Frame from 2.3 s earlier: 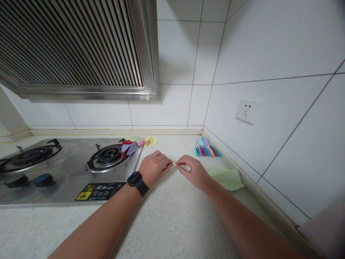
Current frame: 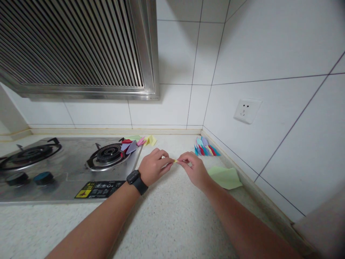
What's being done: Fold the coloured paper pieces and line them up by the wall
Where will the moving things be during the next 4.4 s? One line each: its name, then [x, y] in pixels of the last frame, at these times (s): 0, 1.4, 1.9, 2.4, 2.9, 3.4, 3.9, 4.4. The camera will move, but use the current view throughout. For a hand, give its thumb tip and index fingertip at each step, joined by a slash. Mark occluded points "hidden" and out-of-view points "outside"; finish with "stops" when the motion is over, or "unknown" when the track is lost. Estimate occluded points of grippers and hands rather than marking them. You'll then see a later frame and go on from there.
small yellow folded paper: [176, 160] [176, 156] [176, 157] [172, 158] [173, 161] [170, 163] [191, 149] [194, 150]
left hand: [171, 164]/[175, 161] [168, 160]/[170, 154] [168, 160]/[169, 160] [166, 155]/[166, 156] [166, 158]/[165, 160] [162, 156]/[161, 154] [164, 164]/[165, 163] [165, 167]/[166, 168]
right hand: [178, 161]/[179, 163] [184, 157]/[183, 157] [183, 157]/[184, 157] [182, 164]/[181, 162] [183, 164]/[182, 164] [181, 169]/[175, 168] [188, 163]/[191, 155] [188, 162]/[194, 158]

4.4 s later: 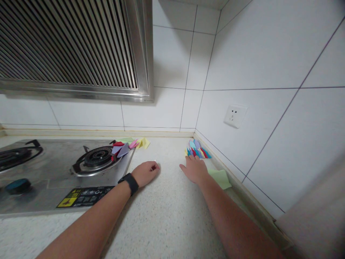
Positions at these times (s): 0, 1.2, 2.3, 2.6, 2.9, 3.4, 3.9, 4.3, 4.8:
large purple paper plane: [121, 150] [121, 150] [139, 140] [160, 152] [169, 160] [169, 165] stops
left hand: [158, 170]/[159, 171] [158, 170]/[159, 171] [131, 146]/[135, 140] [148, 150]/[151, 148] [157, 155]/[161, 155] [166, 161]/[166, 164] [158, 155]/[158, 161] [159, 156]/[160, 161] [161, 157]/[161, 162]
right hand: [181, 165]/[186, 160] [168, 177]/[163, 172] [170, 176]/[166, 174] [176, 162]/[177, 160] [177, 158]/[176, 158] [173, 161]/[173, 162] [178, 156]/[178, 159] [178, 157]/[177, 159] [175, 160]/[176, 160]

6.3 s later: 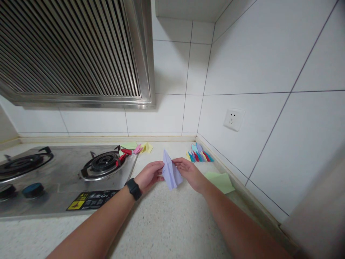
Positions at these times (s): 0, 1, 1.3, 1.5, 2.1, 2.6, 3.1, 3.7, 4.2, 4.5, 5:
large purple paper plane: [171, 172] [175, 156] [168, 156] [171, 156] [172, 156] [174, 162] [194, 152] [202, 150] [202, 166] [212, 177] [214, 183]
left hand: [165, 163]/[168, 167] [168, 171]/[166, 172] [170, 170]/[170, 168] [170, 170]/[169, 168] [172, 177]/[171, 172] [165, 175]/[163, 174] [156, 157]/[160, 157] [165, 171]/[166, 174] [165, 174]/[165, 178] stops
right hand: [176, 168]/[172, 162] [175, 167]/[174, 169] [171, 172]/[174, 167] [172, 170]/[174, 165] [175, 167]/[175, 165] [182, 164]/[181, 151] [198, 151]/[197, 152] [199, 151]/[198, 159] [208, 155]/[207, 158] [216, 165]/[215, 168] [216, 170]/[210, 168]

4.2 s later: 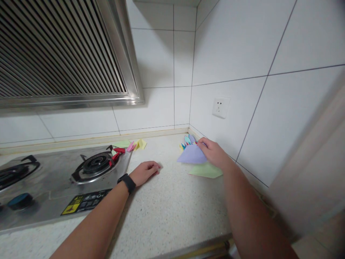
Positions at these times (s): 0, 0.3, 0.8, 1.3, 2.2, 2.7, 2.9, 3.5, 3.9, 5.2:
large purple paper plane: [192, 155] [202, 164] [204, 169] [209, 167] stops
small red folded paper: [115, 158] [115, 158] [115, 158] [115, 158] [115, 158] [117, 156] [118, 155] [160, 163] stops
left hand: [159, 167]/[160, 170] [159, 168]/[160, 170] [159, 168]/[161, 171] [159, 170]/[161, 171] [146, 162]/[147, 162] [120, 158]/[117, 162] [120, 159]/[117, 162] [162, 163]/[160, 162] [162, 162]/[161, 162] [166, 167]/[166, 163]
right hand: [198, 144]/[197, 147] [207, 152]/[206, 156] [207, 157]/[202, 156] [204, 168]/[199, 168] [190, 160]/[186, 159] [180, 167]/[177, 166] [179, 168]/[175, 163] [177, 171]/[171, 162] [173, 170]/[168, 160] [168, 167]/[168, 165]

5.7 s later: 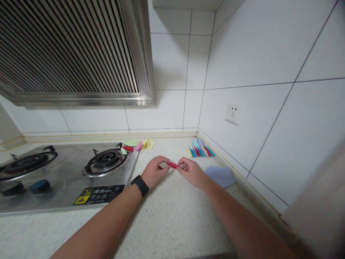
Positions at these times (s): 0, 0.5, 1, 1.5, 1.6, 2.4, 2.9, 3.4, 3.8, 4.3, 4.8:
small red folded paper: [172, 165] [175, 164] [173, 164] [171, 166] [171, 168] [171, 166] [180, 151] [186, 152] stops
left hand: [170, 166]/[172, 164] [168, 165]/[170, 164] [168, 165]/[170, 164] [165, 162]/[166, 161] [165, 163]/[165, 163] [165, 163]/[163, 165] [163, 164]/[161, 163] [163, 167]/[163, 170] stops
right hand: [178, 168]/[178, 168] [181, 166]/[180, 164] [180, 165]/[180, 165] [182, 170]/[182, 169] [182, 171]/[181, 169] [182, 169]/[179, 170] [181, 170]/[182, 159] [182, 165]/[186, 158] stops

